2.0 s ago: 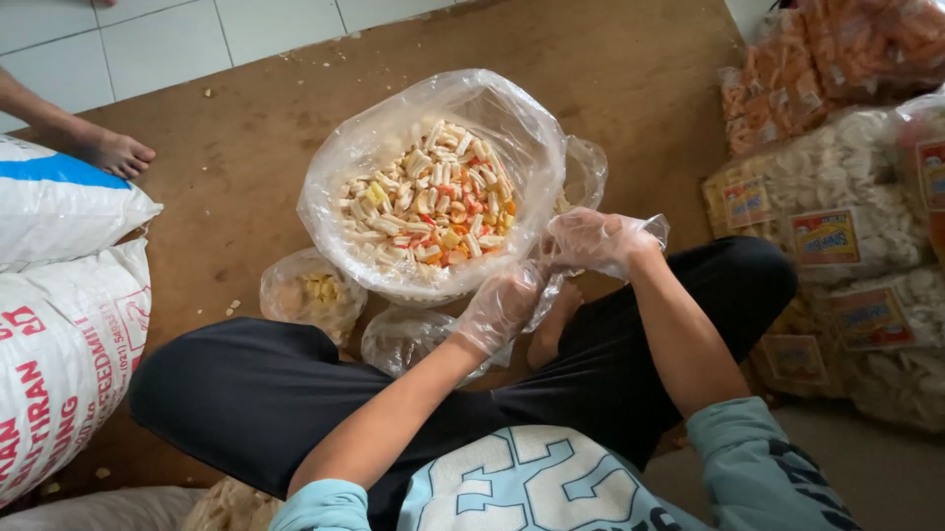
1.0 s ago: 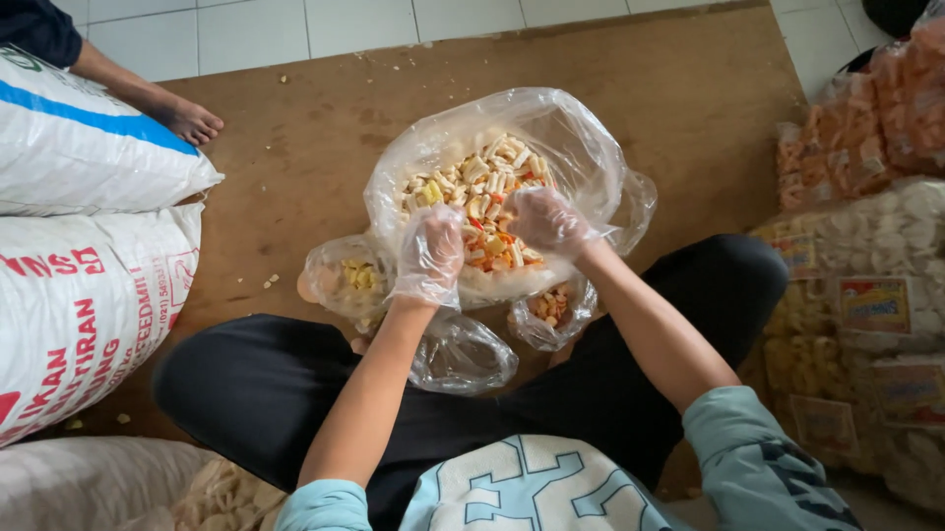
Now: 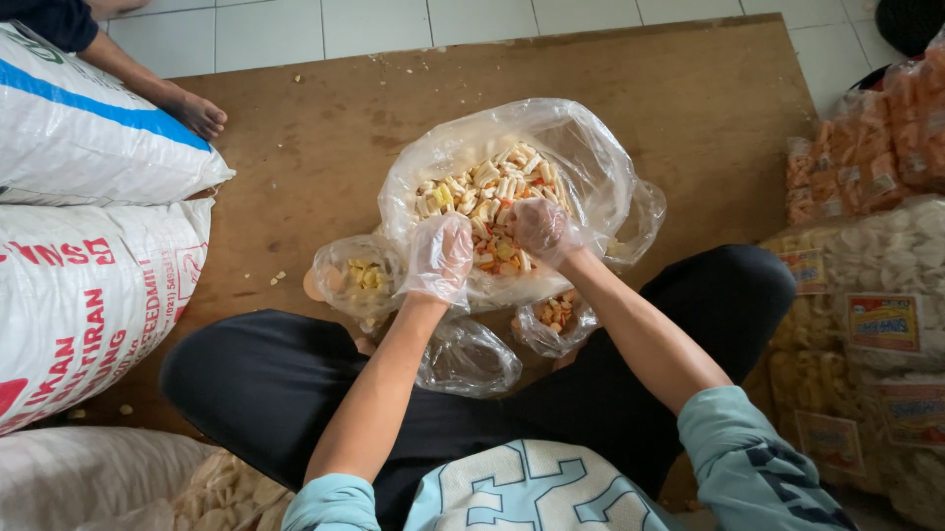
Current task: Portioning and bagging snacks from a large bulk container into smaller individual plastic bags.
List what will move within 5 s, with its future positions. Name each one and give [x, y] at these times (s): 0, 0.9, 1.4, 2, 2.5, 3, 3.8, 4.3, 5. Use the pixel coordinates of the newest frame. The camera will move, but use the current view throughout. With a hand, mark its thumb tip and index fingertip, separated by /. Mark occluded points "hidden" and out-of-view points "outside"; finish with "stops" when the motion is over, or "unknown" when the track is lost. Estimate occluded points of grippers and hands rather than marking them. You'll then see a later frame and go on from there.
orange-red snack pieces: hidden hidden hidden [475, 216] [474, 211] [484, 210] [496, 217] [552, 233] hidden
left hand: [469, 231]/[461, 243] [468, 225]/[462, 243] [459, 235]/[451, 236] [477, 218]/[473, 221] [473, 220]/[471, 216] [483, 218]/[482, 223] [491, 218]/[496, 216] [530, 247]/[538, 256] [598, 312]/[584, 315]
right hand: [518, 210]/[513, 219] [507, 216]/[505, 212] [511, 215]/[509, 210] [498, 217]/[494, 209] [499, 212]/[492, 199] [501, 214]/[491, 204] [505, 220]/[495, 211] [557, 238]/[552, 235] [610, 303]/[616, 301]

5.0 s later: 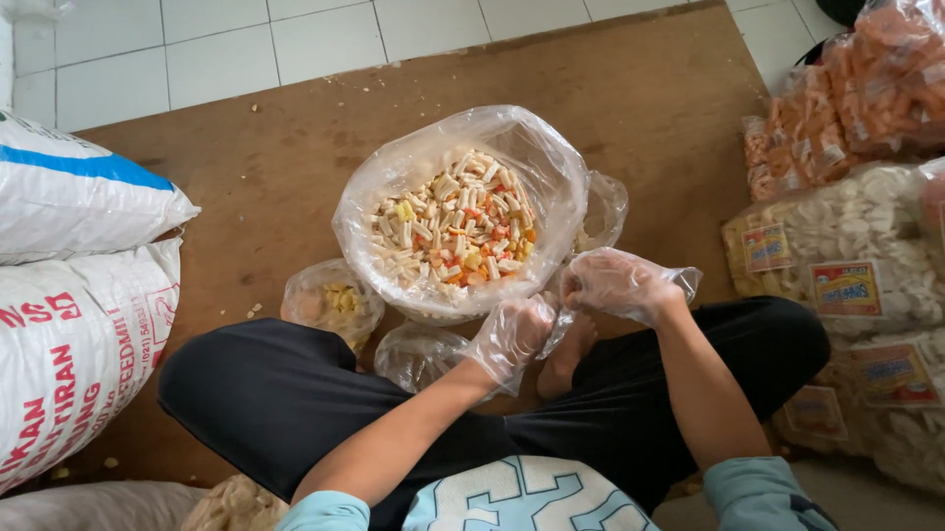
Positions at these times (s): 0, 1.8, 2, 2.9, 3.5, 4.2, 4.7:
yellow snack pieces: [405, 211] hidden [420, 232] [260, 286] [238, 301] hidden hidden
left hand: [559, 315]/[547, 318] [418, 235]/[414, 228] [432, 242]/[427, 219] [257, 293]/[250, 268] [236, 291]/[225, 275] [323, 240]/[320, 243] [412, 250]/[419, 247]
right hand: [565, 306]/[572, 303] [451, 250]/[465, 249] [444, 252]/[443, 233] [280, 295]/[288, 273] [245, 297]/[260, 293] [397, 187]/[398, 187] [429, 248]/[427, 226]

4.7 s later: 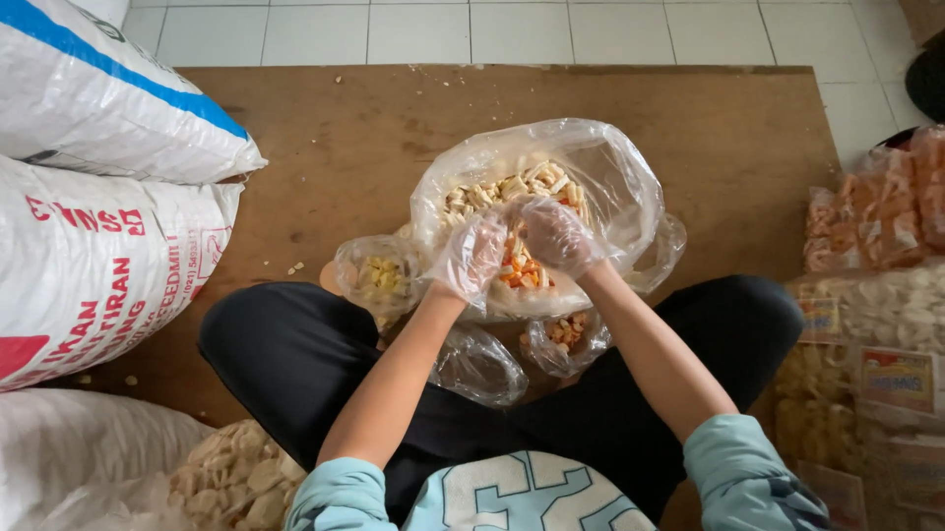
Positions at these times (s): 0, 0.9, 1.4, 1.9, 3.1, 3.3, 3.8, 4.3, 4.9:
cream snack sticks: hidden hidden [500, 206] [510, 206] [606, 197] [687, 188] [728, 194] hidden hidden
left hand: [496, 236]/[501, 235] [499, 213]/[496, 206] [497, 213]/[493, 206] [513, 216]/[509, 203] [610, 210]/[606, 206] [673, 207]/[677, 189] [719, 192]/[719, 196] [695, 181]/[703, 175] [492, 232]/[488, 221]
right hand: [510, 238]/[512, 217] [517, 222]/[519, 215] [524, 218]/[526, 215] [511, 215]/[511, 211] [598, 212]/[606, 202] [671, 202]/[680, 193] [725, 196]/[734, 193] [763, 186]/[759, 187] [565, 230]/[574, 225]

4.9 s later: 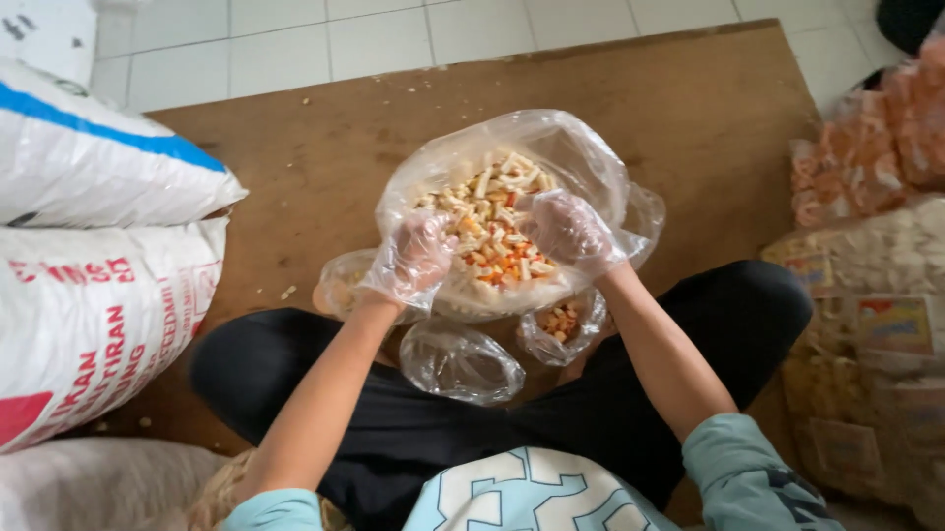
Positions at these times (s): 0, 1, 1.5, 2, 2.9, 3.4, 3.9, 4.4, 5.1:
cream snack sticks: hidden hidden hidden [455, 221] [466, 214] [465, 216] [483, 217] [656, 170] [694, 176]
left hand: [456, 237]/[451, 227] [450, 240]/[451, 232] [470, 238]/[480, 233] [471, 231]/[474, 225] [472, 228]/[455, 210] [471, 222]/[454, 211] [503, 227]/[491, 216] [659, 183]/[657, 177] [684, 177]/[685, 175]
right hand: [523, 227]/[532, 221] [495, 211]/[488, 197] [478, 205]/[469, 188] [461, 217]/[457, 204] [472, 224]/[466, 211] [467, 225]/[465, 209] [482, 235]/[482, 224] [647, 198]/[650, 194] [695, 177]/[694, 180]

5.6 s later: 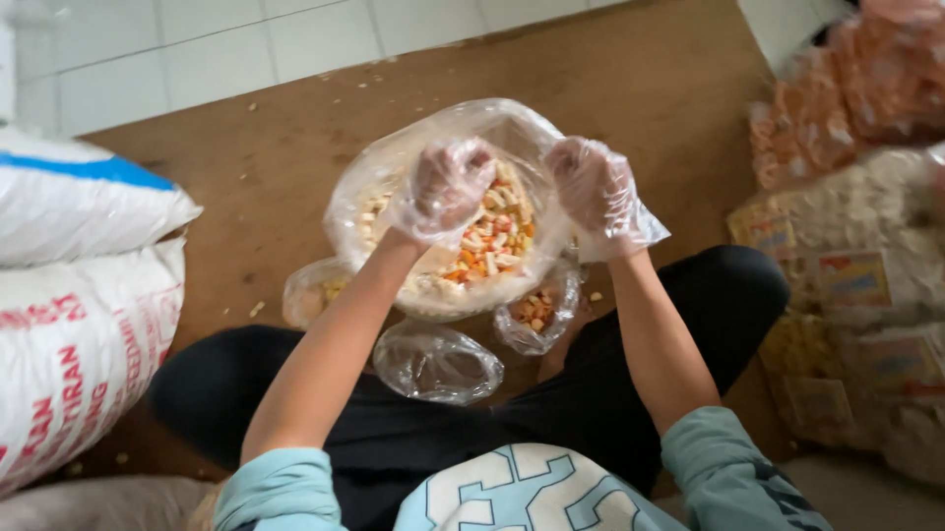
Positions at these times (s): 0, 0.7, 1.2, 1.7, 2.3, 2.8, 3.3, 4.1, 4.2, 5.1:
red snack pieces: hidden hidden [447, 239] [421, 222] [408, 229] [385, 205] [386, 201] [382, 205] [385, 206] [393, 213]
left hand: [493, 168]/[491, 164] [418, 250]/[418, 258] [411, 237]/[413, 241] [437, 232]/[424, 225] [403, 215]/[413, 221] [389, 210]/[396, 205] [385, 206]/[392, 198] [383, 213]/[391, 199] [383, 214]/[391, 200] [396, 219]/[404, 209]
right hand: [549, 165]/[546, 164] [450, 225]/[451, 225] [452, 224]/[451, 219] [424, 232]/[422, 210] [419, 226]/[425, 205] [430, 237]/[428, 232] [448, 219]/[440, 214] [454, 206]/[453, 198] [465, 200]/[466, 189] [457, 213]/[460, 209]

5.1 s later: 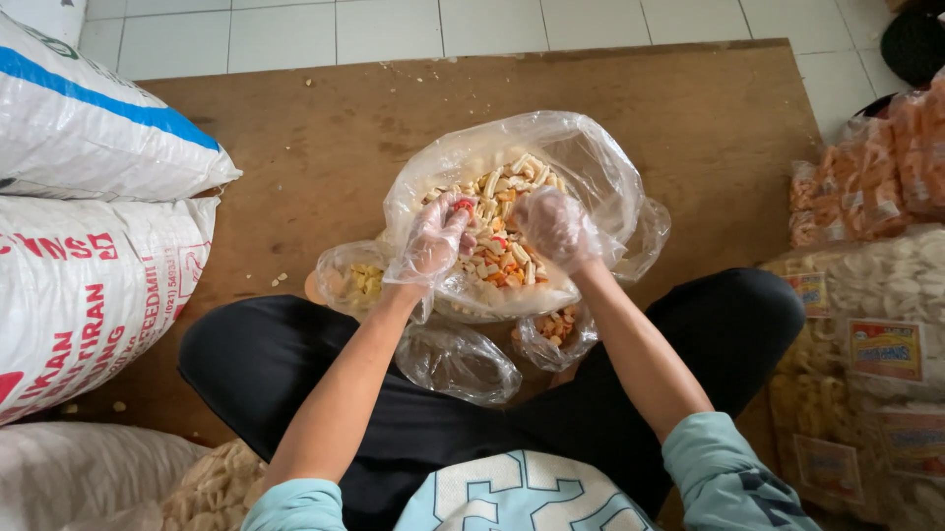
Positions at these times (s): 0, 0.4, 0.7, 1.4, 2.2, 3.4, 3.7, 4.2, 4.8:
red snack pieces: [464, 205] [472, 213] [484, 213] [542, 237] hidden hidden hidden hidden hidden
left hand: [466, 212]/[474, 202] [492, 223]/[492, 213] [481, 223]/[494, 214] [543, 242]/[547, 250] [628, 306]/[613, 307] [492, 255]/[490, 254] [489, 262]/[489, 262] [481, 247]/[480, 251] [478, 249]/[477, 248]
right hand: [517, 215]/[520, 212] [479, 226]/[473, 218] [492, 232]/[491, 219] [554, 248]/[556, 240] [633, 296]/[633, 294] [513, 231]/[496, 230] [523, 233]/[521, 244] [529, 226]/[522, 237] [509, 273]/[523, 250]

